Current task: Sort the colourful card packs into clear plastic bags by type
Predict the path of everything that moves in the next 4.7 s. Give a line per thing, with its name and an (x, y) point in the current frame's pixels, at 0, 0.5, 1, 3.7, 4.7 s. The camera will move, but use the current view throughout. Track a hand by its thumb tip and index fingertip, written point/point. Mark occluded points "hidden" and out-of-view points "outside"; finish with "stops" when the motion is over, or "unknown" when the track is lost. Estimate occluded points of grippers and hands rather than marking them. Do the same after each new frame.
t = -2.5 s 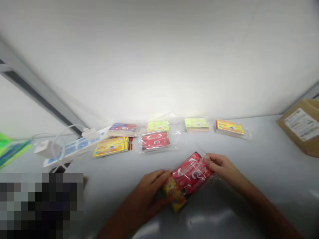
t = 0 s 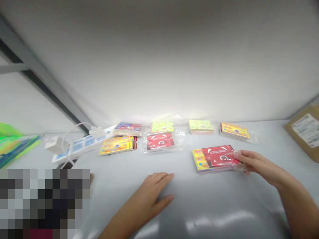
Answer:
clear bag filled with red and yellow cards: (216, 158) (220, 145) (216, 142) stops
clear plastic bag: (164, 141) (164, 141) (164, 141) (169, 173) (172, 196)
red card pack: (160, 141) (160, 141) (160, 141) (161, 144) (175, 166)
stack of mixed colourful card packs: (160, 147) (160, 147) (160, 147) (161, 146) (174, 165)
left hand: (170, 198)/(176, 177) (170, 199)/(175, 177) (169, 200)/(174, 178) (156, 145)/(152, 139) (163, 177)/(155, 165)
right hand: (232, 155)/(233, 162) (238, 146)/(235, 148) (236, 146)/(237, 142) (172, 146)/(167, 137) (190, 166)/(188, 155)

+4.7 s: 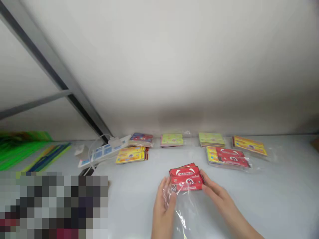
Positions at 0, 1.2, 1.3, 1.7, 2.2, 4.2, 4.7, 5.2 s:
clear plastic bag: (182, 211) (163, 189) (163, 191) (169, 219) (167, 221) (171, 219) (174, 216) (160, 201)
red card pack: (185, 179) (182, 175) (182, 176) (187, 183) (185, 185) (182, 185) (191, 181) (200, 183)
stack of mixed colourful card packs: (185, 178) (184, 185) (184, 186) (187, 193) (188, 197) (177, 190) (190, 194) (190, 194)
left hand: (174, 191)/(167, 178) (160, 153)/(160, 150) (160, 154)/(162, 151) (177, 181)/(183, 178) (174, 187)/(179, 179) (168, 185)/(173, 186) (171, 188)/(176, 187) (148, 156)/(152, 162)
right hand: (202, 183)/(199, 169) (186, 167)/(183, 160) (187, 168)/(184, 161) (188, 168)/(185, 163) (199, 178)/(195, 168) (193, 174)/(198, 160) (197, 173)/(206, 154) (208, 166)/(206, 152)

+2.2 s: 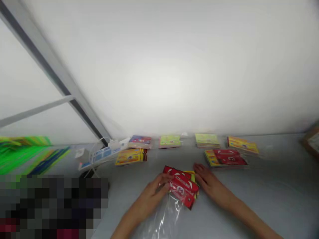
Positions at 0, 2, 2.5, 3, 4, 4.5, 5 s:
clear plastic bag: (164, 214) (169, 214) (171, 210) (158, 197) (165, 156) (180, 168) (180, 182)
red card pack: (181, 181) (179, 183) (188, 179) (195, 180) (213, 163) (201, 171) (194, 182)
stack of mixed colourful card packs: (182, 188) (172, 183) (184, 186) stops
left hand: (171, 184)/(176, 176) (165, 182)/(171, 184) (169, 184)/(173, 184) (147, 156)/(150, 162) (161, 162)/(157, 159) (163, 164)/(175, 161) (159, 163)/(184, 167)
right hand: (195, 176)/(192, 167) (189, 172)/(194, 160) (193, 172)/(202, 153) (202, 164)/(201, 151) (213, 155)/(211, 151) (204, 163)/(200, 155) (202, 171)/(196, 154)

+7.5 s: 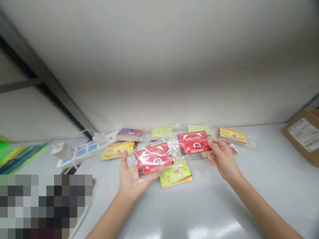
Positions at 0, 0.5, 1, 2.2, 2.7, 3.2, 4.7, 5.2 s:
clear plastic bag: (156, 157) (156, 159) (157, 163) (154, 161) (152, 158) (153, 160) hidden (166, 170)
red card pack: (154, 159) (155, 160) (150, 165) hidden hidden hidden hidden hidden
red card pack: (194, 142) (193, 142) (180, 152) (150, 162) (147, 159) (149, 160) hidden hidden
lime green card pack: (175, 173) (175, 173) (175, 173) (176, 172) (187, 153) (194, 144) (170, 168) (163, 170)
left hand: (128, 151)/(149, 146) (130, 152)/(152, 147) (136, 153)/(155, 148) (132, 151)/(149, 148) (128, 151)/(145, 146) (131, 152)/(148, 148) unknown
right hand: (208, 141)/(209, 143) (206, 143)/(209, 143) (195, 150)/(196, 152) (186, 167)/(183, 160) (197, 151)/(199, 155) (205, 145)/(206, 147) (184, 165)/(183, 165) (185, 165)/(180, 167)

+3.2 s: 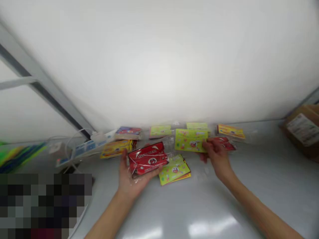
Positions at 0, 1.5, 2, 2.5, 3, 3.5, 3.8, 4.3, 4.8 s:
clear plastic bag: (151, 157) hidden (164, 167) (153, 156) (152, 156) (151, 156) (152, 156) stops
lime green card pack: (191, 141) (168, 165) (161, 167) (150, 157) stops
lime green card pack: (174, 171) (174, 171) (174, 171) (174, 171) (176, 169) (195, 134) (192, 138) (185, 145) (187, 143)
right hand: (203, 142)/(204, 144) (182, 162)/(181, 162) (183, 162)/(179, 164) (187, 158)/(186, 153) (186, 161)/(184, 157) (206, 139)/(207, 142) (205, 141)/(205, 140) (197, 145)/(198, 146) (201, 143)/(198, 146)

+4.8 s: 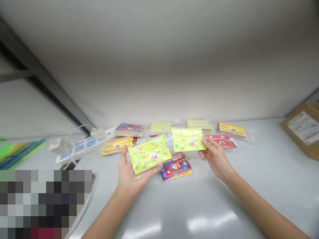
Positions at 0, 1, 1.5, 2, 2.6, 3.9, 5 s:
clear plastic bag: (154, 153) (153, 154) (151, 155) (150, 156) (164, 165) (155, 156) (148, 152)
lime green card pack: (189, 140) (183, 142) (183, 144) (180, 146) (160, 166) (152, 157) (145, 152)
blue and red card pack: (175, 167) (175, 167) (175, 167) (175, 167) hidden (175, 168) (189, 147)
left hand: (131, 145)/(147, 143) (130, 146)/(150, 144) (127, 146)/(148, 142) (125, 145)/(149, 142) (144, 150)/(165, 149) (134, 146)/(151, 145) (125, 144)/(139, 139)
right hand: (202, 140)/(199, 143) (198, 144)/(194, 148) (194, 146)/(193, 150) (194, 148)/(192, 153) (185, 159)/(182, 166) (184, 158)/(180, 156) (199, 141)/(200, 145)

